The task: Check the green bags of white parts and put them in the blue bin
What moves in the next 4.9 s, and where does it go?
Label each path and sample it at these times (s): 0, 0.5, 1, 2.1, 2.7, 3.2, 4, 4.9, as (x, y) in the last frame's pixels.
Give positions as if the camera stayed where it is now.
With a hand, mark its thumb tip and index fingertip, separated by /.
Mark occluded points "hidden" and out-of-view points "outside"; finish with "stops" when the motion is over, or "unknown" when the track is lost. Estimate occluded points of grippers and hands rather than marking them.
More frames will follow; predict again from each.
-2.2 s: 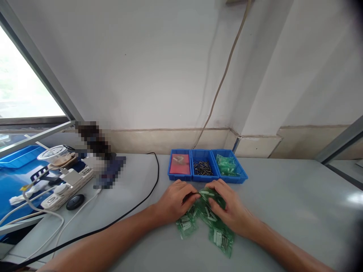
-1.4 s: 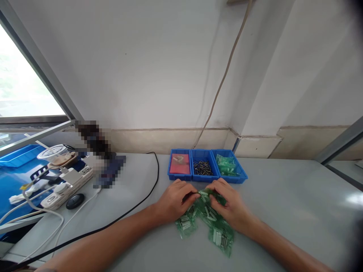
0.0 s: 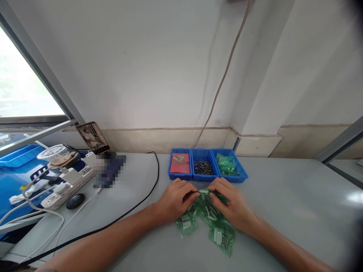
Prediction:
left hand: (198, 194)/(196, 196) (197, 194)/(196, 196) (198, 195)/(197, 196) (198, 195)/(197, 196) (194, 195)/(203, 189) (194, 189)/(193, 195) (198, 195)/(195, 194) (202, 202)/(201, 185)
right hand: (212, 192)/(210, 197) (212, 197)/(208, 196) (212, 199)/(208, 193) (210, 192)/(207, 193) (211, 189)/(207, 190) (210, 189)/(208, 188) (211, 189)/(211, 196) (207, 191)/(210, 200)

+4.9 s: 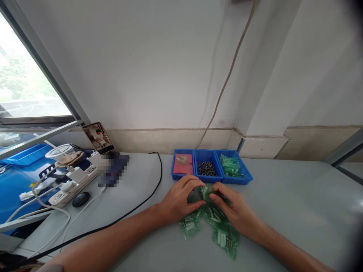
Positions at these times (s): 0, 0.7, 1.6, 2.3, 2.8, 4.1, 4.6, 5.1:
left hand: (205, 203)/(205, 186) (206, 203)/(207, 187) (206, 203)/(206, 186) (199, 193)/(196, 199) (201, 196)/(200, 194) (200, 195)/(202, 193) stops
right hand: (211, 193)/(214, 201) (211, 194)/(215, 204) (215, 190)/(216, 200) (217, 189)/(219, 200) (212, 195)/(211, 200) (214, 192)/(212, 194) (212, 193)/(211, 196) (216, 192)/(216, 189)

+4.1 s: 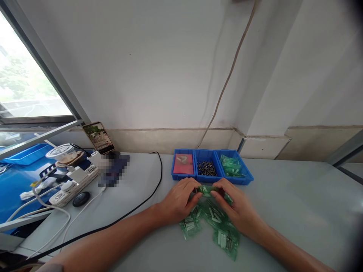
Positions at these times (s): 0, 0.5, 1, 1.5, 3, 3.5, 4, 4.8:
left hand: (200, 195)/(202, 193) (200, 195)/(202, 193) (199, 193)/(201, 192) (199, 193)/(201, 192) (199, 196)/(205, 186) (203, 201)/(206, 183) (207, 205)/(204, 189) (201, 195)/(200, 197)
right hand: (214, 192)/(212, 195) (213, 193)/(211, 196) (216, 192)/(217, 189) (220, 192)/(209, 193) (219, 190)/(212, 192) (214, 192)/(214, 200) (214, 192)/(207, 179) (214, 192)/(216, 202)

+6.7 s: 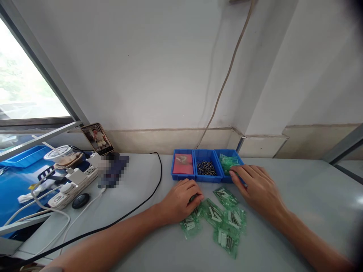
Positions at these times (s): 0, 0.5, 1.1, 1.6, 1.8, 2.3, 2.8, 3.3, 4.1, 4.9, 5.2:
green bag of white parts: (195, 212) (195, 212) (197, 206) (196, 197) (195, 196) (202, 203) (210, 190) (209, 188) (210, 191) (213, 189) (214, 192)
left hand: (203, 198)/(201, 198) (207, 207)/(198, 199) (203, 196)/(198, 197) (198, 189)/(196, 193) (196, 188)/(194, 191) (201, 196)/(199, 198) (200, 194)/(199, 193) (196, 187)/(195, 189) (199, 191)/(199, 190) (204, 186)/(204, 183) (206, 188)/(205, 187)
right hand: (231, 173)/(230, 173) (223, 185)/(221, 184) (209, 207)/(208, 200) (211, 199)/(210, 198) (210, 198)/(208, 196) (206, 205)/(208, 209) (220, 185)/(220, 192) (225, 180)/(225, 188) (218, 192)/(211, 193) (215, 185)/(209, 188) (216, 186)/(209, 185)

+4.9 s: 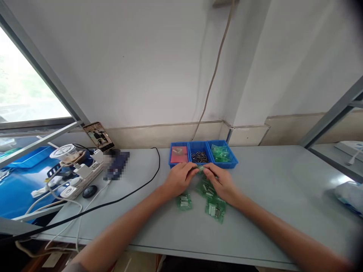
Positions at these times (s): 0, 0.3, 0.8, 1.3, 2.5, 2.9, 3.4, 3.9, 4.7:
green bag of white parts: (201, 169) (202, 170) (200, 172) (200, 174) (199, 170) (200, 170) (200, 173) (198, 176) (197, 176)
left hand: (197, 171)/(197, 169) (199, 173)/(198, 173) (197, 174)/(194, 176) (194, 174)/(196, 174) (202, 183)/(197, 166) (200, 179)/(199, 169) (196, 174)/(198, 173) (195, 173)/(195, 174) (201, 181)/(199, 172)
right hand: (205, 169)/(201, 173) (207, 171)/(202, 170) (205, 170)/(205, 173) (208, 173)/(203, 172) (205, 172)/(210, 178) (204, 172)/(209, 179) (205, 171)/(206, 174) (204, 173)/(203, 173) (203, 173)/(202, 174)

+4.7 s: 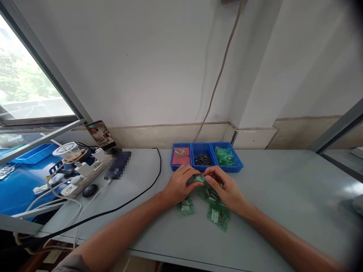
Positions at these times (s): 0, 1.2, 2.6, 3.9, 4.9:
left hand: (204, 184)/(201, 175) (199, 178)/(198, 176) (198, 178)/(195, 181) (196, 179)/(200, 167) (197, 180)/(198, 165)

